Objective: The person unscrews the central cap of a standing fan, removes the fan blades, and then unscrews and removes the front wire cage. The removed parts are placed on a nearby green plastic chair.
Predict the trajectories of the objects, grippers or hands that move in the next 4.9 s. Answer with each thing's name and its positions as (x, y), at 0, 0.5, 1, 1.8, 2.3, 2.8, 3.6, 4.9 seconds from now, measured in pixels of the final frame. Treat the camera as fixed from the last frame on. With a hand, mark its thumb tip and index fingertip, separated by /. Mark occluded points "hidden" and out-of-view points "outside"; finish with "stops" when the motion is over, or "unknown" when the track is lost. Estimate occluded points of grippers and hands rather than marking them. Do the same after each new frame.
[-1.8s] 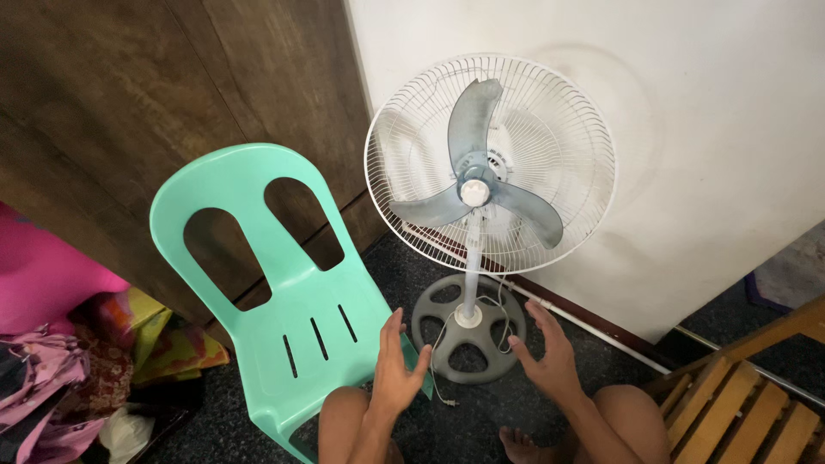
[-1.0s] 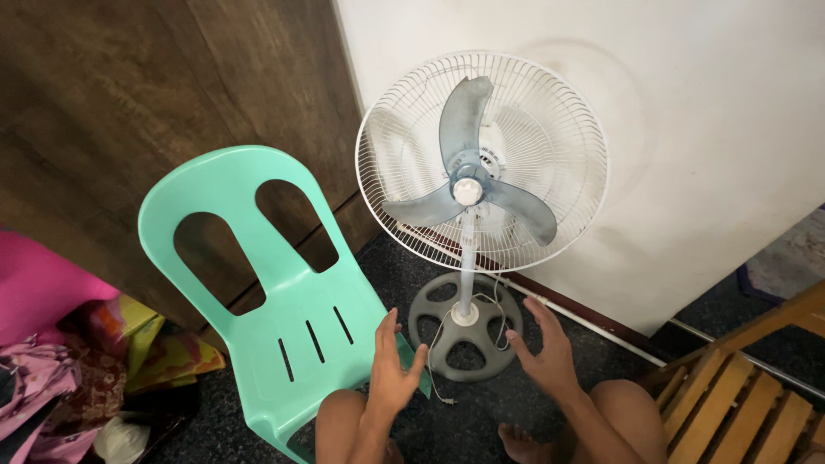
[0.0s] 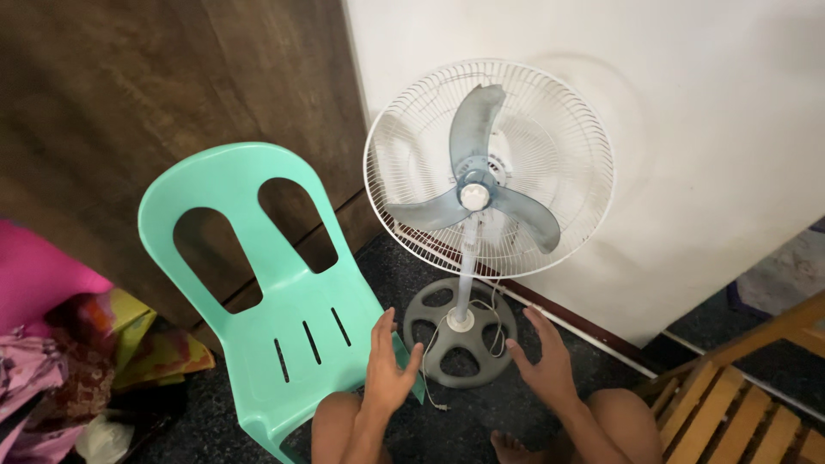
left hand: (420, 345)/(389, 309) (425, 281)/(414, 255) (464, 218)/(451, 180) (483, 211)/(458, 194) (486, 202)/(451, 194) (483, 197)/(452, 208) (488, 202)/(455, 203) (491, 204)/(481, 188)
right hand: (510, 342)/(528, 310) (489, 277)/(500, 245) (472, 213)/(485, 190) (497, 209)/(499, 210) (498, 207)/(500, 208) (498, 207)/(501, 207) (501, 206)/(503, 208) (506, 205)/(510, 203)

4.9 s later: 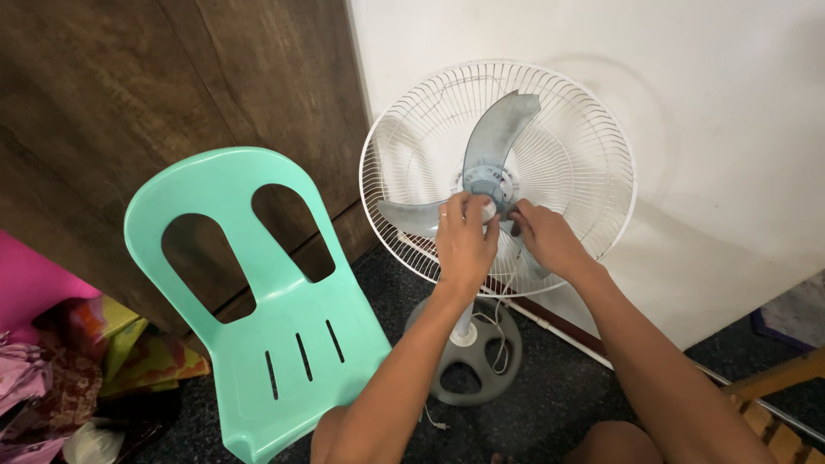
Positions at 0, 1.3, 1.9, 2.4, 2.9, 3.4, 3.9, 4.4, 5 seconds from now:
left hand: (498, 217)/(488, 199) (496, 244)/(510, 228) (471, 203)/(461, 218) (476, 234)/(491, 204) (485, 208)/(457, 206) (493, 213)/(472, 203) (495, 229)/(470, 202) (489, 211)/(460, 205) (476, 236)/(493, 217)

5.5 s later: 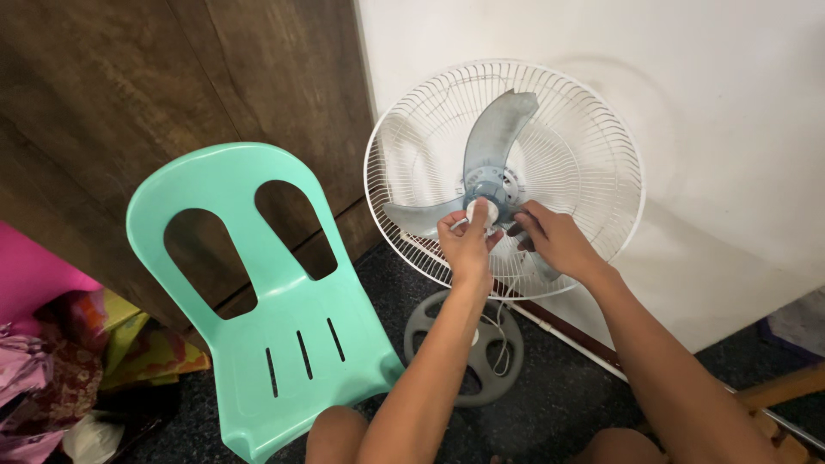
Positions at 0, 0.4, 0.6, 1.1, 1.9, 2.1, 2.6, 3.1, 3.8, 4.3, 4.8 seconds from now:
left hand: (480, 202)/(467, 212) (492, 233)/(490, 211) (498, 231)/(493, 205) (480, 196)/(476, 212) (476, 197)/(477, 215) (482, 199)/(470, 213) (502, 234)/(497, 206) (467, 195)/(484, 206) (501, 208)/(462, 202) (488, 239)/(504, 212) (499, 229)/(463, 199)

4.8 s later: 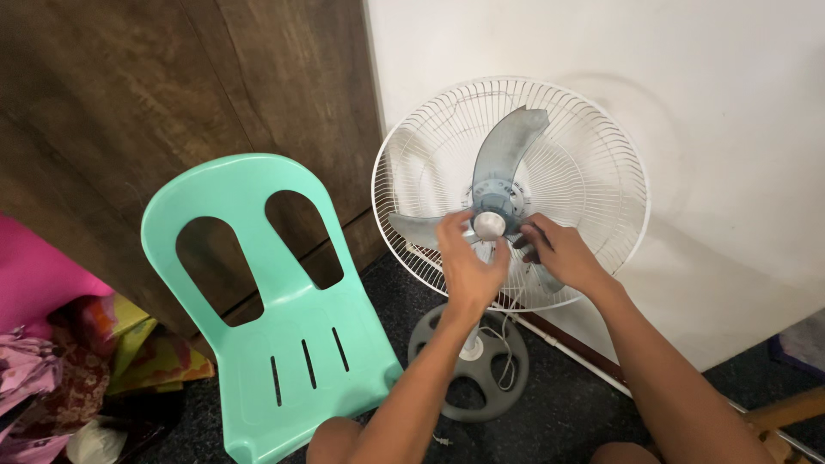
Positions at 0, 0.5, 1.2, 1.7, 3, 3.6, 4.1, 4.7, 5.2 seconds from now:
white round fan cap: (489, 226) (487, 225) (485, 227) (486, 227) (478, 229) (481, 229) (459, 245) (422, 256) (324, 321)
left hand: (501, 241)/(465, 211) (502, 229)/(483, 218) (501, 220)/(474, 220) (488, 255)/(502, 226) (500, 219)/(461, 222) (486, 241)/(500, 220) (476, 253)/(480, 236) (410, 256)/(424, 238) (334, 313)/(326, 311)

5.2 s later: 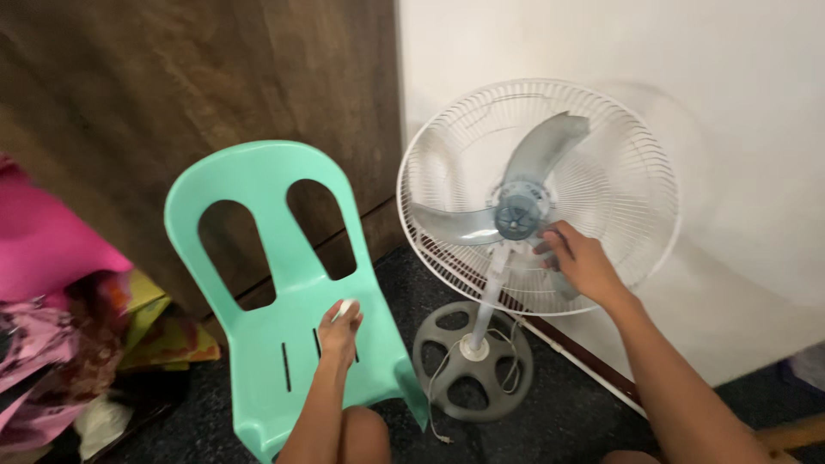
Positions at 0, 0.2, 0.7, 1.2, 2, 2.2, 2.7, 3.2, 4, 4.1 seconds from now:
white round fan cap: (344, 309) (308, 346) (303, 355) stops
translucent gray-blue three-blade fan propeller: (517, 215) (519, 216) (522, 216) (522, 221) (527, 226) (524, 227) (520, 228) (515, 231) (496, 251) (496, 251)
left hand: (353, 303)/(344, 300) (318, 348)/(298, 334) (316, 357)/(285, 341) (481, 246)/(461, 205) (525, 236)/(503, 209) (524, 235)/(500, 209) (520, 238)/(498, 213) (515, 239)/(498, 212) (492, 258)/(498, 254) (495, 259)/(507, 255)
right hand: (547, 234)/(542, 238) (550, 236)/(544, 238) (551, 235)/(544, 239) (548, 241)/(550, 230) (532, 247)/(551, 223) (531, 246)/(552, 223) (532, 253)/(548, 229) (530, 258)/(543, 232) (598, 191)/(608, 174) (564, 210)/(561, 192)

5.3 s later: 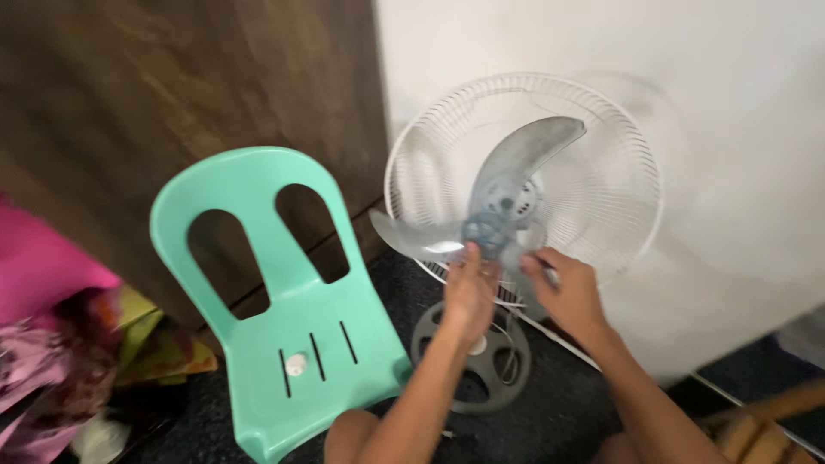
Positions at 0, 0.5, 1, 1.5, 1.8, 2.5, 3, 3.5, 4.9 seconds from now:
translucent gray-blue three-blade fan propeller: (487, 233) (462, 252) (355, 311) (319, 315) (325, 317) (330, 333) (351, 327) stops
left hand: (472, 244)/(480, 236) (458, 269)/(449, 263) (387, 321)/(346, 287) (340, 323)/(308, 308) (342, 328)/(314, 317) (355, 309)/(339, 293) (522, 232)/(499, 197) (506, 223)/(506, 185) (442, 123)/(443, 130)
right hand: (524, 260)/(528, 257) (511, 272)/(509, 256) (407, 308)/(411, 301) (424, 358)/(421, 344) (476, 352)/(470, 345) (518, 314)/(509, 304) (542, 237)/(546, 218) (524, 226)/(529, 189) (508, 218)/(515, 194)

